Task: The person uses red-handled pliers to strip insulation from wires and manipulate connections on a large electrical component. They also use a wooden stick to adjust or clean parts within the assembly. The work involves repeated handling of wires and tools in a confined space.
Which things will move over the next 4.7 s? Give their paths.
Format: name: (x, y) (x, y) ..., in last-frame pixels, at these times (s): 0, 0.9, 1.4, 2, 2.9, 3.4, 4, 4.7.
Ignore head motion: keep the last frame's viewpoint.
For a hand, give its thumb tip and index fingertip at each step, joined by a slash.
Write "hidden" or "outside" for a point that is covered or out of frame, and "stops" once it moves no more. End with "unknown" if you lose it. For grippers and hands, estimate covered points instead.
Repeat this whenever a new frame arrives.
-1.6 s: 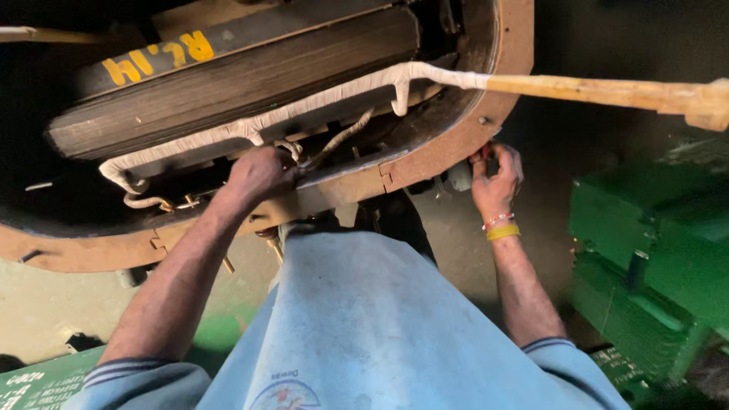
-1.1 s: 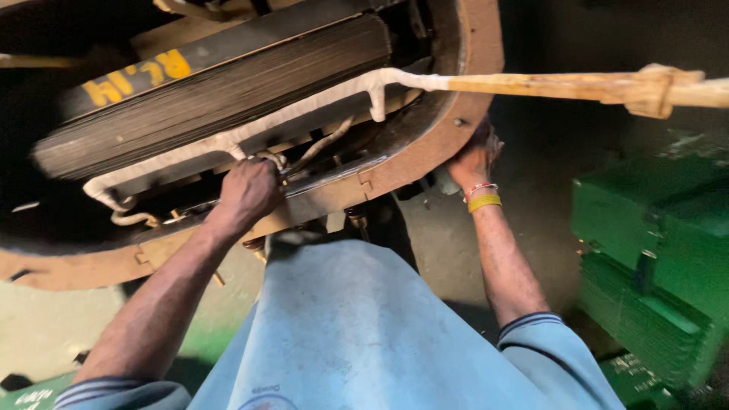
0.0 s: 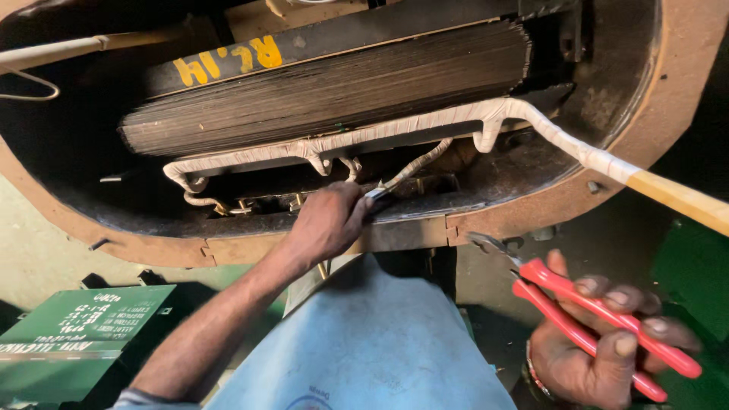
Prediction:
red-handled pliers: (575, 310) (460, 214) (435, 192) (385, 160) (383, 210) (344, 249) (360, 257) (336, 238)
paper-wrapped lead wire with bare metal end: (408, 171) (422, 152) (415, 145) (395, 138) hidden hidden hidden hidden
left hand: (371, 198)/(358, 201) (374, 194)/(376, 177) (368, 192)/(366, 175) (354, 185)/(357, 163) (344, 216)/(321, 169) (336, 214)/(331, 177) (374, 274)/(304, 221) (381, 241)/(337, 177)
right hand: (622, 336)/(648, 322) (455, 254)/(529, 201) (446, 231)/(464, 202) (395, 198)/(410, 116) (407, 254)/(489, 141) (368, 269)/(389, 179) (358, 269)/(342, 223) (312, 245)/(276, 205)

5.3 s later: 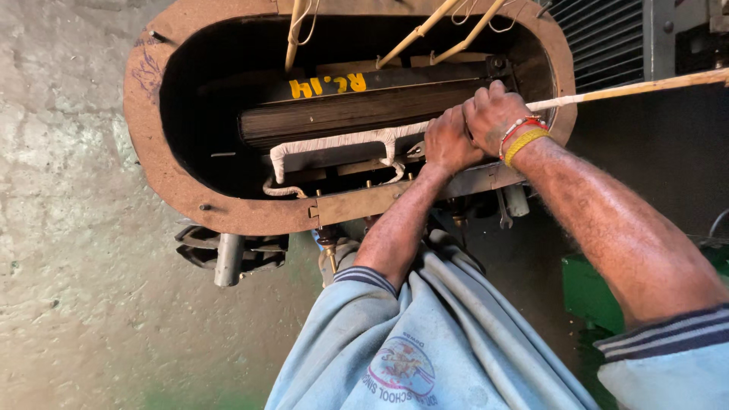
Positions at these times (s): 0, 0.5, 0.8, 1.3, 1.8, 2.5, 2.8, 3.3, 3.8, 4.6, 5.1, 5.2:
red-handled pliers: (439, 142) (447, 125) (454, 122) (457, 132) (463, 113) (466, 129) (468, 126) (467, 126) (461, 129) (458, 138) stops
left hand: (484, 138)/(467, 112) (482, 130)/(464, 101) (485, 121)/(467, 82) (448, 122)/(448, 116) (465, 100)/(463, 110) (456, 120)/(459, 133) (454, 120)/(462, 114) (453, 120)/(462, 114) (452, 121)/(462, 116) (451, 128)/(461, 125) (439, 132)/(447, 125) (439, 134)/(448, 127)
right hand: (477, 127)/(484, 112) (472, 125)/(478, 101) (480, 112)/(473, 83) (483, 132)/(475, 120) (496, 123)/(500, 118) (496, 136)/(497, 133) (491, 134)/(497, 133) (492, 133)/(497, 132) (489, 129)/(494, 128) (487, 153)/(475, 117) (476, 123)/(463, 111) (479, 129)/(463, 110)

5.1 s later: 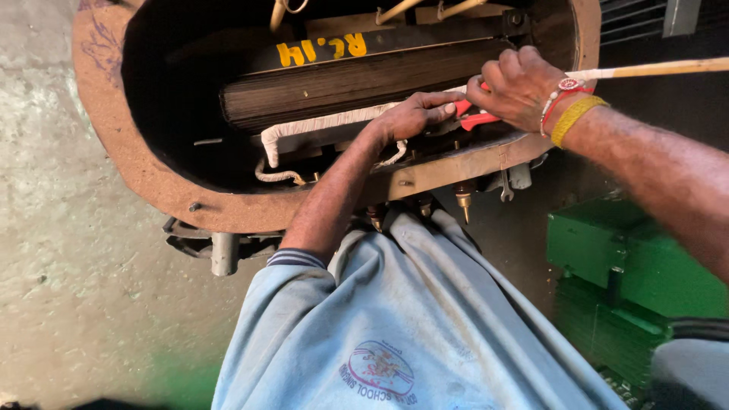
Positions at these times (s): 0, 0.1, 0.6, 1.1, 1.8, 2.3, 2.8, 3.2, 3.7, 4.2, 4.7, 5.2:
red-handled pliers: (473, 112) (475, 113) (503, 189) (469, 256) (485, 260) (495, 264) (470, 211) (442, 208) (425, 216) (426, 223) (427, 232) (432, 228)
paper-wrapped lead wire with bare metal end: hidden hidden (461, 137) (450, 130) (454, 138) (454, 141) (462, 125) (468, 115) (471, 115) (468, 118) (466, 111) (456, 121)
left hand: (454, 109)/(464, 97) (454, 111)/(465, 99) (429, 103)/(420, 109) (424, 149)/(414, 139) (418, 148)/(410, 146) (417, 149)/(406, 151) (429, 136)/(429, 133) (433, 136)/(433, 124) (436, 135)/(438, 122) (441, 138)/(437, 126) (438, 129)/(440, 120) (427, 142)/(431, 133)
right hand: (501, 102)/(486, 85) (504, 108)/(487, 83) (538, 231)/(532, 196) (484, 288)/(476, 284) (503, 286)/(480, 254) (511, 288)/(491, 252) (481, 238)/(484, 212) (477, 230)/(435, 218) (435, 239)/(422, 220) (440, 251)/(416, 238) (443, 247)/(416, 240) (447, 243)/(420, 239)

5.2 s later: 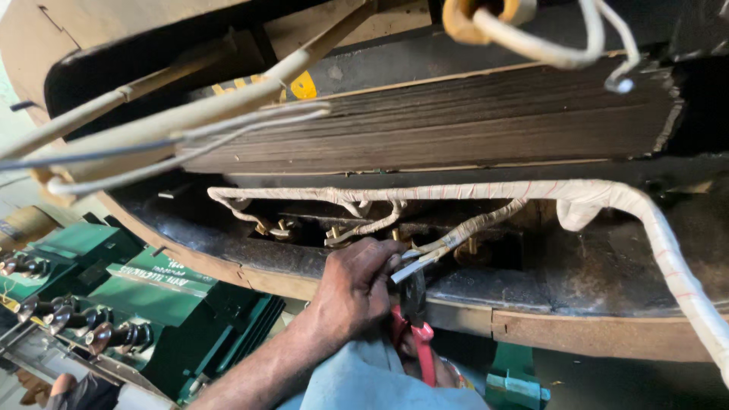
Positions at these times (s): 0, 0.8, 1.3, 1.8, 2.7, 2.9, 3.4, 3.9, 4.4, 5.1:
red-handled pliers: (417, 330) (425, 328) (424, 323) (411, 319) (410, 314) (405, 305) (386, 309) (375, 308) (386, 322) (384, 306)
paper-wrapped lead wire with bare metal end: (461, 232) (427, 251) (432, 233) (450, 232) (479, 232) (451, 246) (448, 237) (436, 231) (451, 232) (444, 223)
left hand: (390, 255)/(403, 241) (368, 266)/(383, 237) (378, 253)/(400, 251) (376, 255)/(401, 245) (405, 306)/(411, 304) (389, 306)/(386, 311) (371, 310)/(390, 295) (364, 314)/(376, 271) (356, 283)/(357, 221) (385, 252)/(372, 231)
right hand: (404, 374)/(396, 335) (403, 380)/(404, 338) (396, 376)/(398, 335) (375, 347)/(382, 310) (432, 391)/(434, 354) (430, 404)/(436, 364) (358, 352)/(374, 321) (380, 368)/(383, 333) (367, 352)/(375, 315) (363, 355)/(360, 312)

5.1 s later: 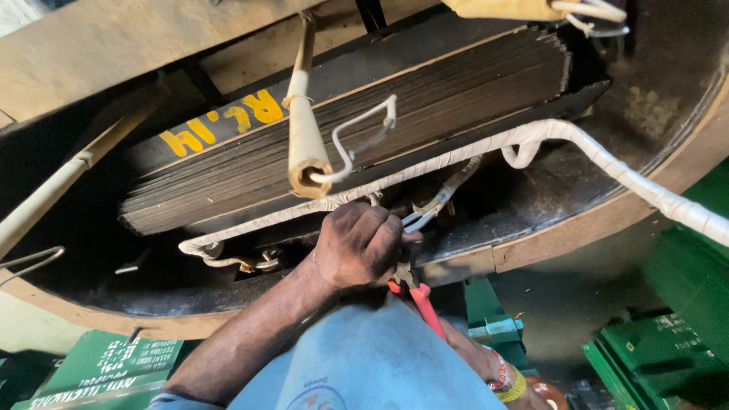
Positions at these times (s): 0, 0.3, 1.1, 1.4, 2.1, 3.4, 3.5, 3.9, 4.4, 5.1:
paper-wrapped lead wire with bare metal end: (444, 194) (447, 192) (442, 194) (443, 203) (442, 198) (454, 179) (458, 178) (457, 185) (449, 197) (440, 202)
left hand: (413, 235)/(397, 219) (415, 250)/(395, 227) (412, 257)/(383, 207) (410, 259)/(404, 227) (399, 262)/(398, 232) (430, 294)/(435, 282) (428, 293)/(432, 283) (425, 291)/(432, 276) (440, 272)/(404, 210) (422, 260)/(403, 228)
right hand: (419, 344)/(395, 310) (419, 343)/(397, 307) (426, 323)/(406, 299) (434, 320)/(416, 309) (422, 302)/(399, 310) (423, 343)/(398, 321) (422, 346)/(397, 324) (422, 349)/(397, 325) (409, 348)/(389, 316) (390, 355)/(375, 319)

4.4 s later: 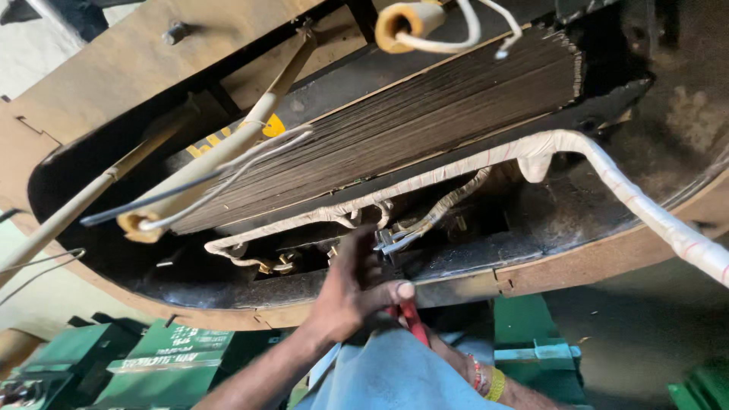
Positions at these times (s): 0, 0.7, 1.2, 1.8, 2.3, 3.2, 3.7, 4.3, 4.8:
red-handled pliers: (406, 305) (401, 313) (347, 338) outside outside (492, 285) (404, 285) (382, 311) (356, 305)
paper-wrapped lead wire with bare metal end: (440, 210) (431, 215) (427, 219) (427, 219) (463, 195) (412, 223) (413, 218) (401, 219) (402, 212)
left hand: (418, 289)/(388, 223) (412, 273)/(396, 239) (357, 293)/(316, 220) (383, 267)/(398, 268) (446, 217)/(453, 189) (371, 267)/(370, 250) (367, 265)/(374, 249) (380, 264)/(368, 273) (382, 260)/(383, 261)
right hand: (402, 360)/(387, 325) (384, 366)/(374, 328) outside/(319, 363) outside outside (506, 332)/(504, 267) (405, 319)/(392, 244) (387, 337)/(382, 314) (354, 317)/(355, 301)

